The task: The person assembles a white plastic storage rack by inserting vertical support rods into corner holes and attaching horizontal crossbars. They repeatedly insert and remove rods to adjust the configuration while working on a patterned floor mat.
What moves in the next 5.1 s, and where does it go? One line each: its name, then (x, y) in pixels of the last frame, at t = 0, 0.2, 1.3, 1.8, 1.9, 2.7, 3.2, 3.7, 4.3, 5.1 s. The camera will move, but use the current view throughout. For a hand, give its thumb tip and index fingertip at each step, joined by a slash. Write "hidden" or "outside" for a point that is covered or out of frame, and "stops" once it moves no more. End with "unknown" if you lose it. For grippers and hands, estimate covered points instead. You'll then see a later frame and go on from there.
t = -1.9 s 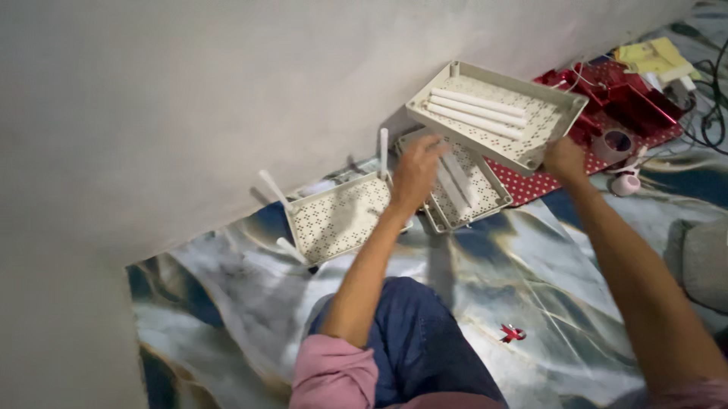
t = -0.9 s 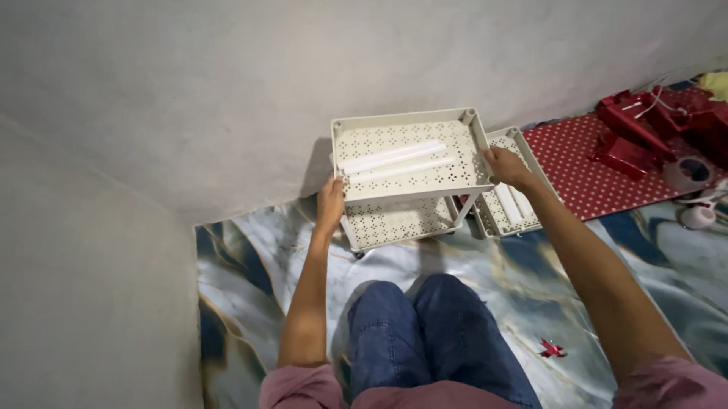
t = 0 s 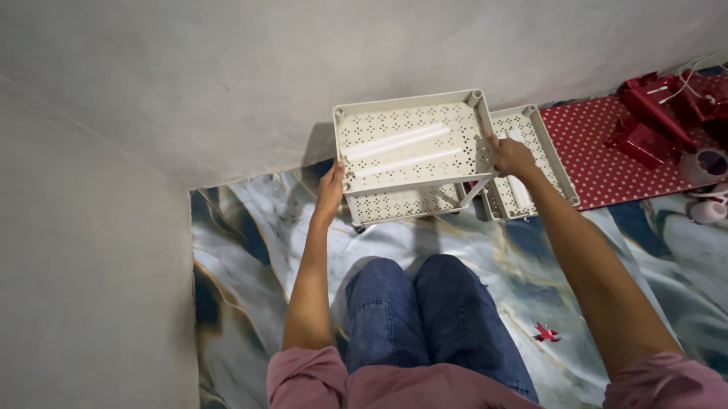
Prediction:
white perforated tray: (413, 142) (416, 140) (414, 141) (412, 157) (410, 155) (410, 159) (424, 160) stops
left hand: (341, 163)/(342, 158) (345, 166)/(345, 158) (344, 167)/(351, 164) (342, 185)/(347, 185) (336, 172)/(336, 166) (321, 126)/(338, 135) (339, 148)/(337, 134) (336, 146)/(337, 132) (430, 100)/(441, 80) (462, 103)/(486, 93)
right hand: (489, 132)/(496, 163) (491, 134)/(497, 157) (491, 135)/(491, 171) (490, 151)/(489, 183) (491, 135)/(491, 166) (471, 90)/(468, 106) (345, 127)/(334, 120) (349, 124)/(338, 120) (493, 77)/(487, 68) (479, 118)/(474, 105)

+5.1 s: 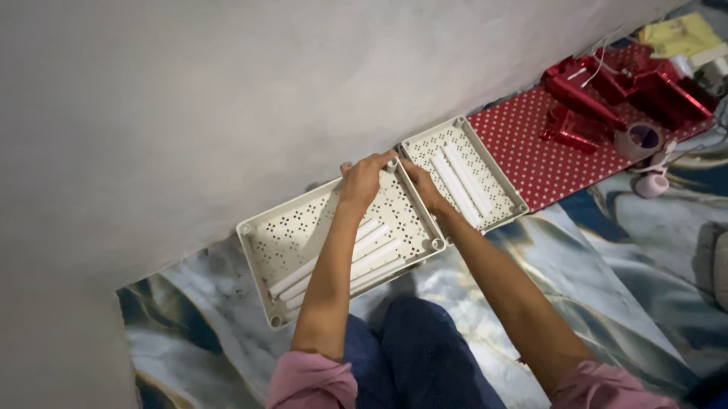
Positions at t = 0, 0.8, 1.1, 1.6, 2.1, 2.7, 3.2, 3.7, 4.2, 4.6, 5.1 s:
white perforated tray: (339, 241) (324, 207) (319, 209) (321, 210) (333, 222) stops
wheeled rack base with posts: hidden (333, 231) (330, 233) (334, 234) (340, 252) (357, 246) (365, 247) stops
white plastic rod: (323, 257) (323, 257) (323, 257) (323, 257) (323, 257) (323, 257) (322, 229) (371, 107) (402, 103) (395, 99) (401, 107)
left hand: (370, 171)/(393, 155) (391, 187)/(421, 187) (385, 191)/(413, 189) (395, 191)/(414, 190) (252, 212)/(236, 199) (252, 241)/(256, 249) (303, 235)/(311, 220) (366, 138)/(373, 121) (396, 125)/(401, 111) stops
right hand: (396, 177)/(388, 163) (415, 205)/(408, 191) (412, 207)/(405, 198) (413, 201)/(407, 187) (409, 216)/(409, 191) (401, 175)/(401, 153) (371, 207)/(362, 187) (384, 154)/(378, 138) (397, 143)/(400, 131) (395, 142)/(399, 123) (402, 147)/(402, 122)

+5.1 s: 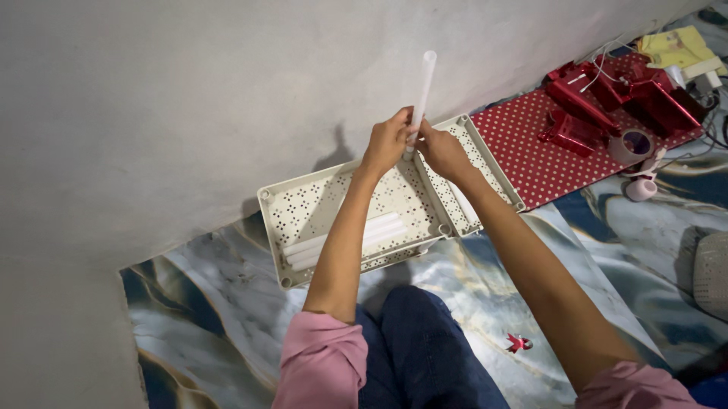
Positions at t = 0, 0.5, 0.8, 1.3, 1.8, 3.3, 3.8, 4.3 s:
white plastic rod: (420, 102) (415, 106) (417, 106) (400, 116) stops
white plastic rod: (341, 232) (341, 232) (341, 232) (329, 232) (237, 158) (222, 162) (218, 170) (218, 170)
white plastic rod: (345, 240) (345, 240) (345, 240) (345, 240) (345, 240) (345, 240) (345, 240) (328, 224)
left hand: (413, 123)/(418, 109) (405, 131)/(415, 116) (400, 140)/(407, 123) (337, 236)/(335, 217) (256, 167)/(249, 150) (237, 182)/(239, 168) (282, 237)/(288, 228) (288, 253)/(303, 234)
right hand: (414, 144)/(416, 118) (411, 145)/(411, 121) (410, 148)/(411, 132) (380, 187)/(374, 175) (285, 215)/(278, 189) (254, 196)/(254, 184) (335, 223)/(325, 209) (341, 230)/(342, 204)

